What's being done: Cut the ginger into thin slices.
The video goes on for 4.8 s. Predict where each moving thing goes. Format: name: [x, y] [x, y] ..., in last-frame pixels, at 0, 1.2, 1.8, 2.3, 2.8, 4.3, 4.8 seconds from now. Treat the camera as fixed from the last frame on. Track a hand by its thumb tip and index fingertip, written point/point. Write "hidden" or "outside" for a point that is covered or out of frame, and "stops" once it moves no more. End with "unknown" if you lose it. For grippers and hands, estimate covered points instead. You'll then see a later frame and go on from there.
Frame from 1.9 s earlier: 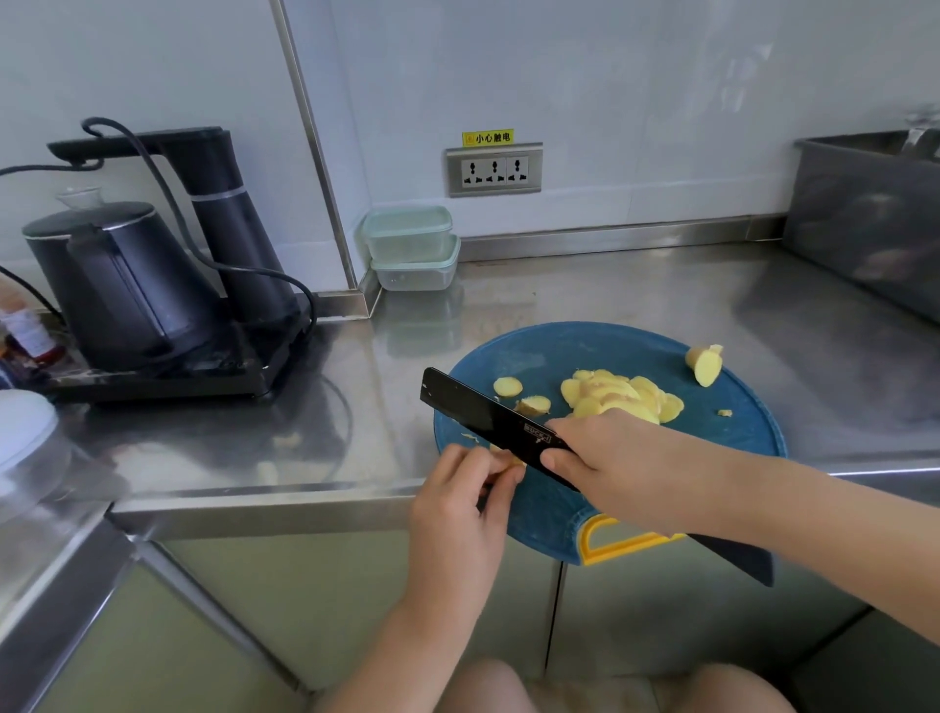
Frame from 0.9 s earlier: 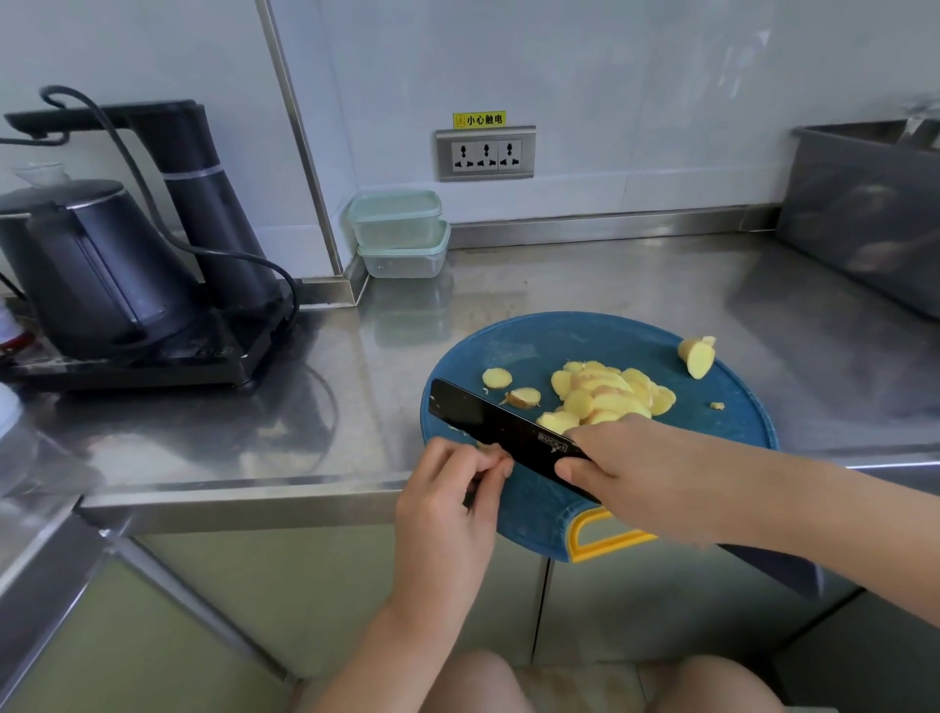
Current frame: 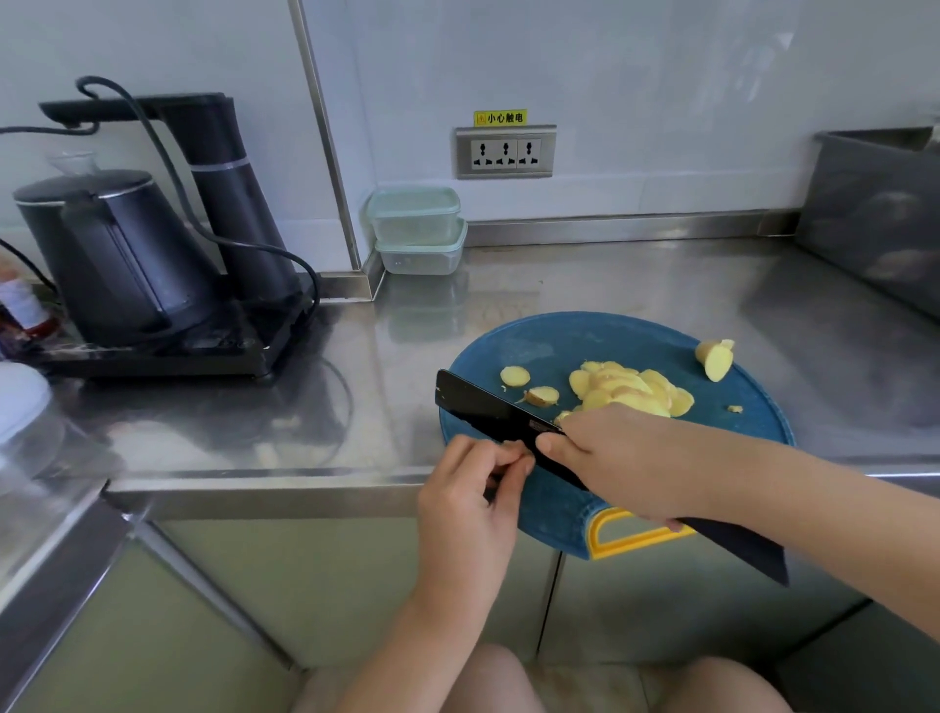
black kitchen knife: [532, 434] [572, 408] [545, 428] [536, 428] [524, 428] [537, 424] [534, 428]
left hand: [520, 457]/[515, 462] [530, 456]/[525, 458] [522, 462]/[518, 463] [519, 459]/[514, 472] [515, 460]/[508, 482] [519, 462]/[496, 500] [521, 462]/[498, 501]
right hand: [533, 424]/[575, 466] [581, 433]/[604, 456] [556, 432]/[580, 462] [541, 429]/[573, 458] [534, 422]/[572, 453] [549, 426]/[560, 449] [544, 431]/[548, 450]

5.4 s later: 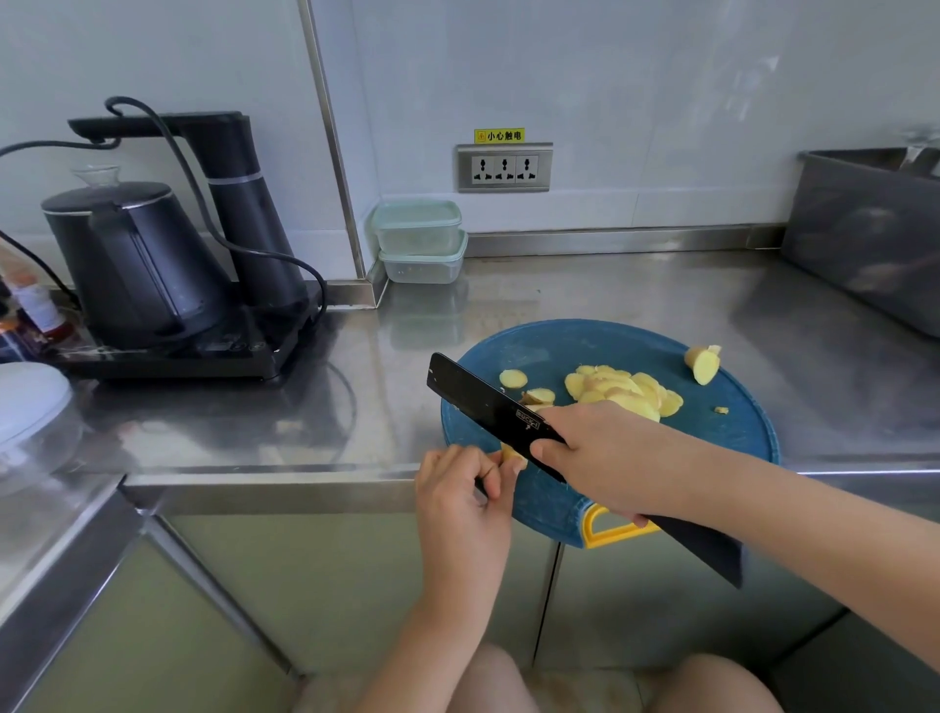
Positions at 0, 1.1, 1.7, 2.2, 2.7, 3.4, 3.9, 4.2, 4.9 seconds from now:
black kitchen knife: [521, 428] [513, 425] [529, 434] [513, 424] [495, 411] [526, 398] [513, 405] [513, 408] [541, 375]
small ginger piece: [511, 459] [502, 448] [502, 445] [500, 441] [501, 444] [505, 441] stops
left hand: [519, 458]/[492, 495] [506, 454]/[490, 480] [499, 454]/[489, 476] [498, 450]/[486, 476] [499, 450]/[492, 469] [502, 445]/[495, 459] [502, 447]/[498, 466] [503, 446]/[491, 473] [512, 436]/[503, 429]
right hand: [531, 435]/[545, 450] [526, 434]/[542, 452] [540, 447]/[568, 464] [523, 430]/[546, 455] [507, 418]/[527, 445] [536, 401]/[561, 433] [520, 403]/[544, 435] [518, 396]/[543, 432] [548, 375]/[567, 408]

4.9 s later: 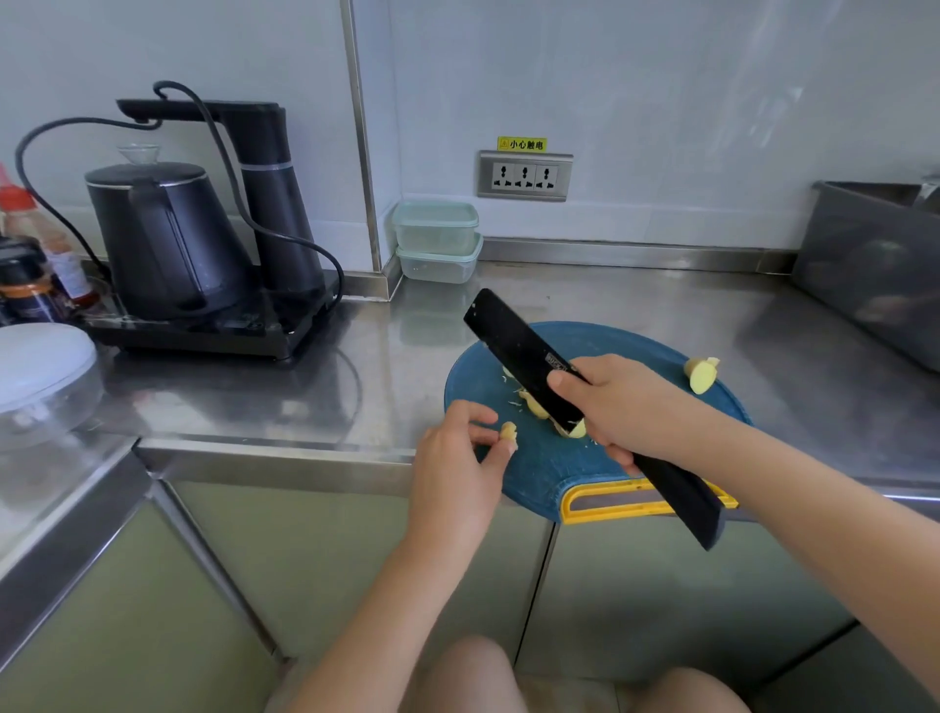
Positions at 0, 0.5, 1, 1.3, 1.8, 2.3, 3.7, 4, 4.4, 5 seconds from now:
black kitchen knife: [543, 373] [560, 394] [520, 422] [520, 425] [525, 414] [531, 422] [524, 427] [522, 426] [518, 424] [498, 413]
small ginger piece: [508, 432] [504, 440] [499, 437] hidden hidden hidden [505, 452] [505, 448] hidden hidden
left hand: [511, 430]/[503, 423] [507, 443]/[499, 431] [510, 441]/[479, 457] [509, 432]/[497, 459] [510, 433]/[502, 457] [515, 441]/[505, 462] [503, 448]/[506, 458] stops
right hand: [550, 374]/[566, 407] [570, 400]/[580, 431] [526, 419]/[547, 454] [526, 419]/[549, 453] [535, 413]/[550, 449] [540, 427]/[549, 464] [530, 424]/[541, 458] [526, 425]/[538, 458] [523, 423]/[538, 454] [508, 426]/[513, 447]

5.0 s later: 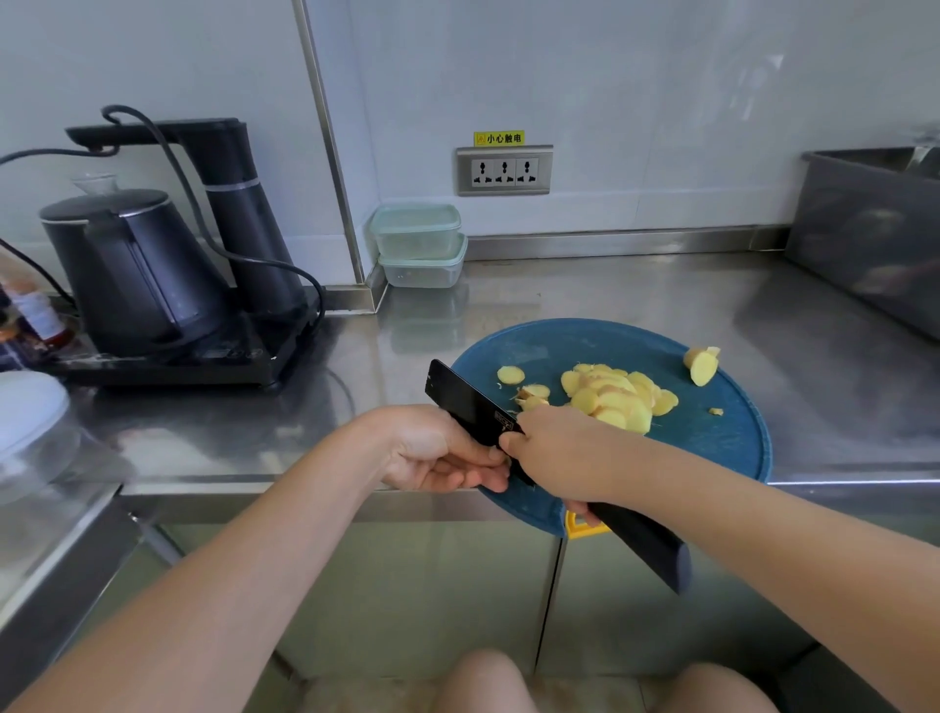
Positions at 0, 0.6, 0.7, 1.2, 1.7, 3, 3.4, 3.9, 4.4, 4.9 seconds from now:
black kitchen knife: [495, 426] [561, 393] [570, 376] [659, 332] [723, 324] [776, 359] [552, 435] [587, 403] [555, 407] [536, 425]
knobby ginger chunk with cut face: [702, 363] [702, 363] [702, 363] [705, 364] [708, 364] [556, 326] [436, 425] [493, 438] [513, 435] [505, 431]
left hand: [500, 463]/[503, 471] [521, 471]/[491, 483] [519, 464]/[487, 477] [562, 374]/[527, 353] [610, 381]/[561, 337] [577, 311]/[564, 312] [468, 388]/[434, 428] [519, 403]/[493, 426] [525, 433]/[518, 427] [527, 448]/[505, 424]
right hand: [506, 440]/[513, 461] [580, 422]/[562, 418] [587, 405]/[569, 390] [687, 353]/[689, 336] [738, 343]/[752, 335] [790, 369]/[797, 401] [568, 438]/[578, 459] [598, 410]/[604, 424] [569, 405]/[576, 420] [560, 427]/[554, 431]

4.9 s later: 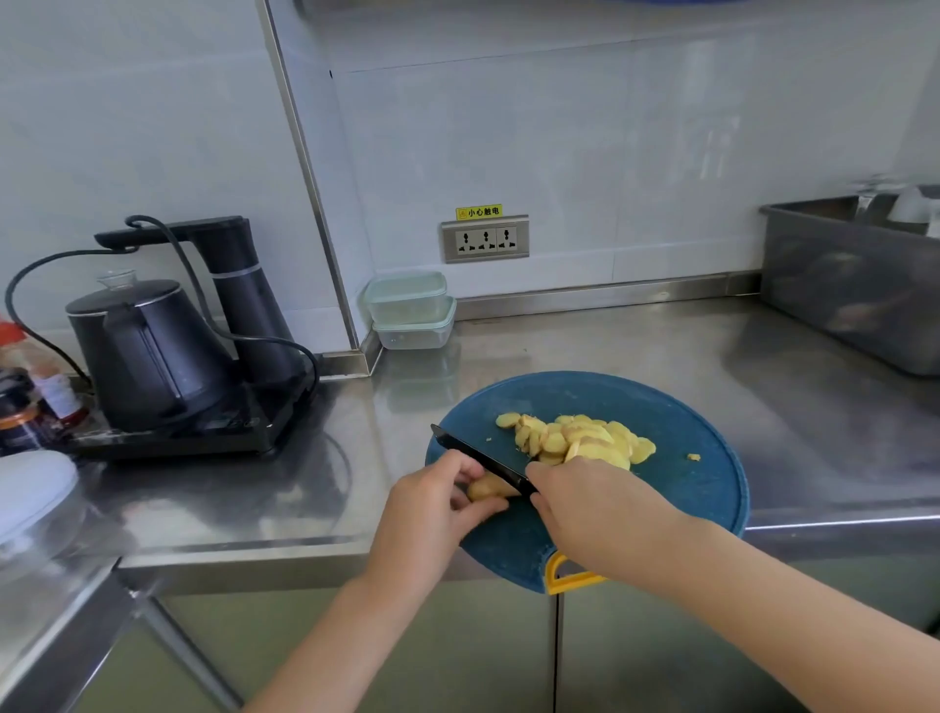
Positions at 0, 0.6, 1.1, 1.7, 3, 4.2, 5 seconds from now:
black kitchen knife: [514, 479] [521, 476] [519, 468] [518, 467] [517, 471] [554, 454] [514, 452]
left hand: [507, 503]/[484, 479] [499, 488]/[483, 487] stops
right hand: [536, 480]/[533, 484] [535, 474]/[539, 480] [522, 461]/[537, 471] [526, 462]/[533, 474] [525, 473]/[542, 482] [568, 464]/[567, 467] [523, 451]/[538, 466]

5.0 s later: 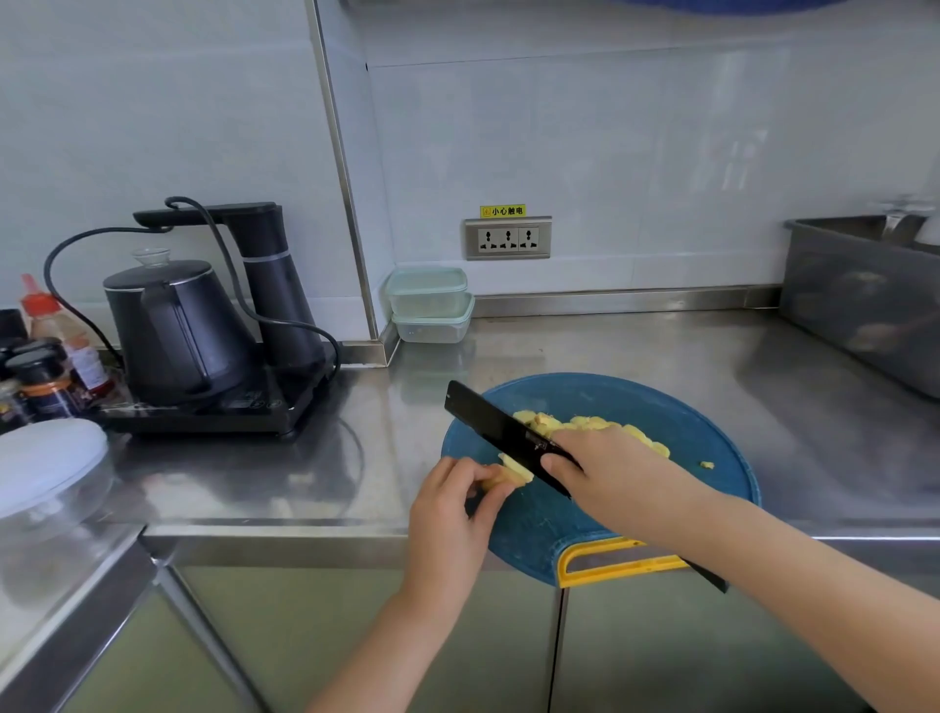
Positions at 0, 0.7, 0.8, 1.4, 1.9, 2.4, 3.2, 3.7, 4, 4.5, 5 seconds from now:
black kitchen knife: [532, 448] [555, 445] [546, 447] [535, 461] [530, 457] [531, 456] [526, 459] [508, 453] [509, 453] [505, 452] [549, 452]
right hand: [541, 448]/[554, 464] [562, 441]/[572, 461] [558, 444]/[572, 469] [543, 456]/[559, 485] [539, 450]/[554, 479] [537, 453]/[546, 478] [530, 459]/[549, 481] [515, 451]/[533, 475] [518, 453]/[534, 476] [510, 448]/[530, 475] [559, 453]/[572, 468]

